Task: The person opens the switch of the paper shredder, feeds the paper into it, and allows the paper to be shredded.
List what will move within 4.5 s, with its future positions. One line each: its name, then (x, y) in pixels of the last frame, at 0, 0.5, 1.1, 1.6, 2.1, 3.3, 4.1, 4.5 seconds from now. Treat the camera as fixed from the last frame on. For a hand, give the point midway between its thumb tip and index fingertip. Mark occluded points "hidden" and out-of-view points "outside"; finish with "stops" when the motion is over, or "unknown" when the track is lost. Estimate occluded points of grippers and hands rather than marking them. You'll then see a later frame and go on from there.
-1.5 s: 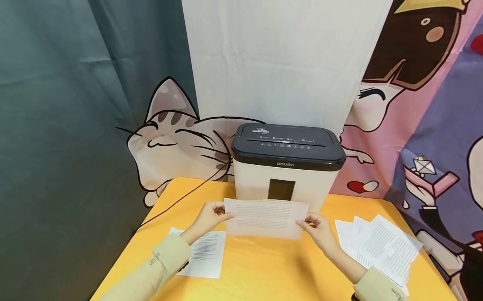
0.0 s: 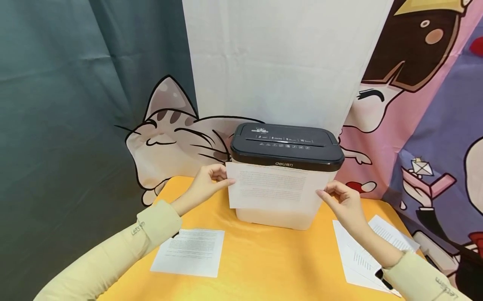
printed paper sheet: (278, 188) (282, 165) (286, 134) (289, 121) (286, 122) (286, 131) (286, 139) (285, 140)
left hand: (232, 181) (234, 157) (238, 128) (246, 113) (247, 114) (251, 121) (249, 128) (247, 130)
right hand: (321, 194) (329, 170) (334, 137) (333, 125) (328, 124) (326, 132) (324, 137) (323, 137)

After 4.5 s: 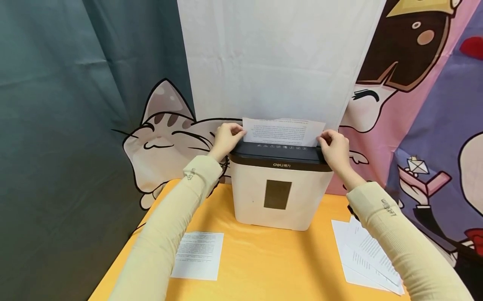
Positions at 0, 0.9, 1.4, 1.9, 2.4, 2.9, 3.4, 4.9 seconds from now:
left hand: (245, 131) (247, 138) (243, 139) (231, 146) (212, 160) (198, 188) (187, 208) (159, 239)
right hand: (319, 137) (316, 141) (314, 142) (318, 143) (319, 156) (311, 174) (303, 192) (233, 251)

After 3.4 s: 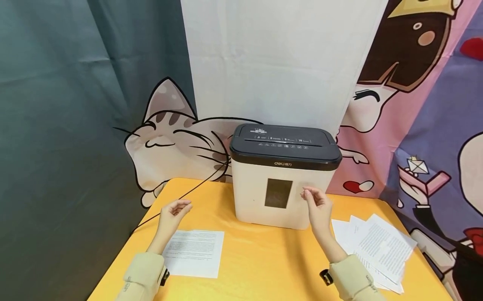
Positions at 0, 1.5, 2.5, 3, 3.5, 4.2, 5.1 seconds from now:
printed paper sheet: (190, 253) (190, 253) (193, 251) (194, 252) (199, 254) (199, 254) (202, 257)
left hand: (189, 206) (160, 237) (163, 242) (165, 242) (168, 243) (172, 245) (176, 258)
right hand: (304, 190) (234, 249) (226, 255) (221, 255) (218, 262) (218, 258) (225, 262)

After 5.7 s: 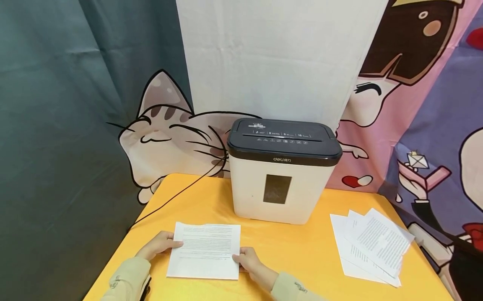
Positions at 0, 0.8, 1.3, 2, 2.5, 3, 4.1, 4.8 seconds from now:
printed paper sheet: (205, 250) (233, 240) (247, 228) (262, 218) (264, 203) (270, 191) (286, 125) (283, 108)
left hand: (181, 247) (206, 234) (219, 225) (230, 213) (226, 199) (227, 189) (241, 120) (245, 103)
right hand: (230, 258) (259, 246) (274, 234) (294, 225) (300, 211) (310, 198) (329, 133) (323, 117)

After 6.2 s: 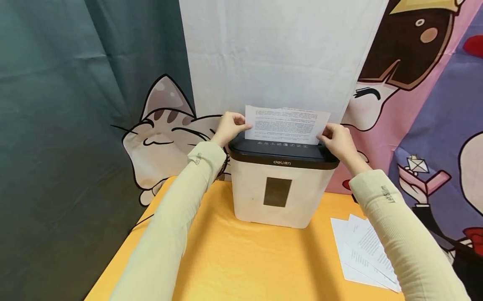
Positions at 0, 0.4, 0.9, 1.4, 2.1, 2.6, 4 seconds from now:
printed paper sheet: (285, 129) (284, 134) (283, 137) (282, 139) (282, 142) hidden hidden
left hand: (250, 125) (249, 130) (248, 132) (249, 132) (250, 133) (248, 135) (242, 170)
right hand: (320, 136) (320, 139) (319, 140) (318, 139) (316, 140) (318, 139) (349, 161)

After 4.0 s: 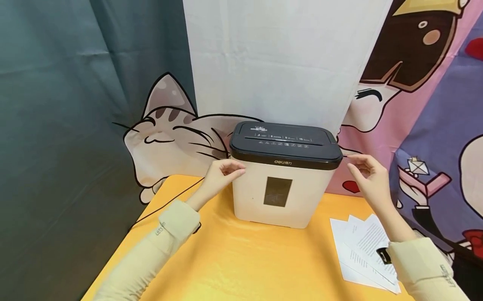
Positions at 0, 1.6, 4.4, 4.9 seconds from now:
left hand: (244, 170) (302, 221) (317, 249) (313, 244)
right hand: (351, 162) (408, 233) unknown

